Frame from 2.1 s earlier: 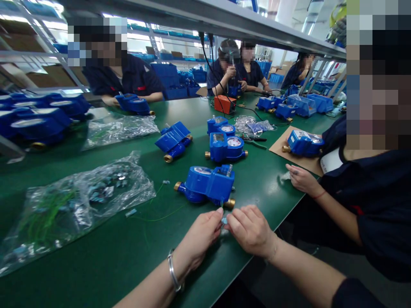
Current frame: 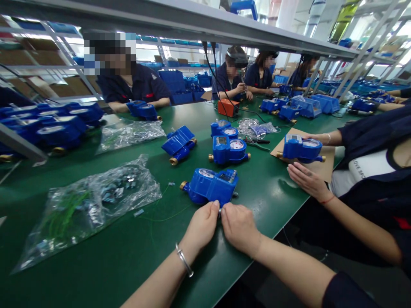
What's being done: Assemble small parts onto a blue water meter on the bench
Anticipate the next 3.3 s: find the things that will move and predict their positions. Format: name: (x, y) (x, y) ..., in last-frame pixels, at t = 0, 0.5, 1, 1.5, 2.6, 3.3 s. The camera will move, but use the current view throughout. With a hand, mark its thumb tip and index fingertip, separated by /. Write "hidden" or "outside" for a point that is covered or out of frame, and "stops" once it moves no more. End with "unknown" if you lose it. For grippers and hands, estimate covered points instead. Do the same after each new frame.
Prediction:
blue water meter: (211, 187) (211, 188) (210, 197) (204, 222) (205, 242) (198, 256)
small light-blue seal with green wire: (220, 211) (220, 210) (214, 225) hidden (244, 247) (240, 260)
left hand: (220, 201)/(221, 215) (213, 194)/(208, 212) (198, 194)/(199, 200) (193, 226)/(189, 219) (171, 222)/(192, 224) (160, 236)/(184, 231)
right hand: (223, 213)/(223, 219) (232, 206)/(228, 219) (234, 182)/(229, 176) (232, 219)/(230, 197) (246, 216)/(226, 195) (238, 228)/(218, 204)

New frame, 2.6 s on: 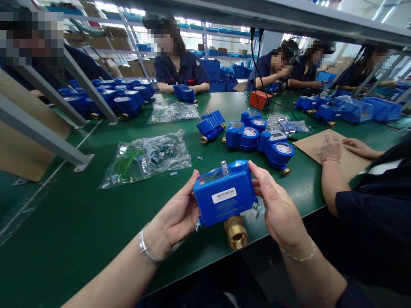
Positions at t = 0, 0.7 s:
blue water meter: (225, 197) (219, 203)
small light-blue seal with green wire: (257, 208) (252, 215)
left hand: (201, 176)/(216, 183) (193, 182)/(209, 186)
right hand: (265, 181)/(250, 164) (258, 186)/(243, 167)

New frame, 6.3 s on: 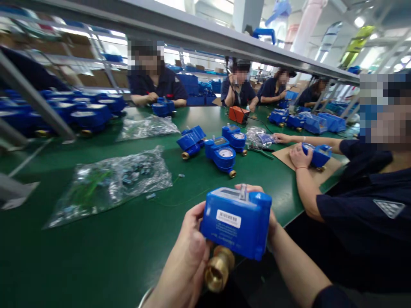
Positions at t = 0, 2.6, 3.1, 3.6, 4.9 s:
blue water meter: (235, 224) (204, 183) (204, 183) (204, 181) (200, 183)
left hand: (205, 220)/(213, 202) (215, 231)/(215, 243) (223, 221)/(214, 213) (213, 204)/(201, 183) (212, 210)/(214, 204)

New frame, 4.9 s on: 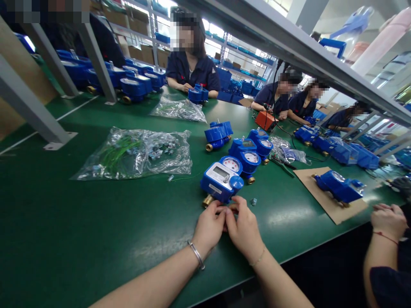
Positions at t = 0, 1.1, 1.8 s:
small light-blue plastic seal: (254, 202) (248, 214) (243, 219)
left hand: (226, 210)/(228, 205) (238, 226)/(242, 231) (235, 224)/(239, 229)
right hand: (231, 213)/(232, 200) (251, 218)/(247, 209) (251, 215)/(241, 222)

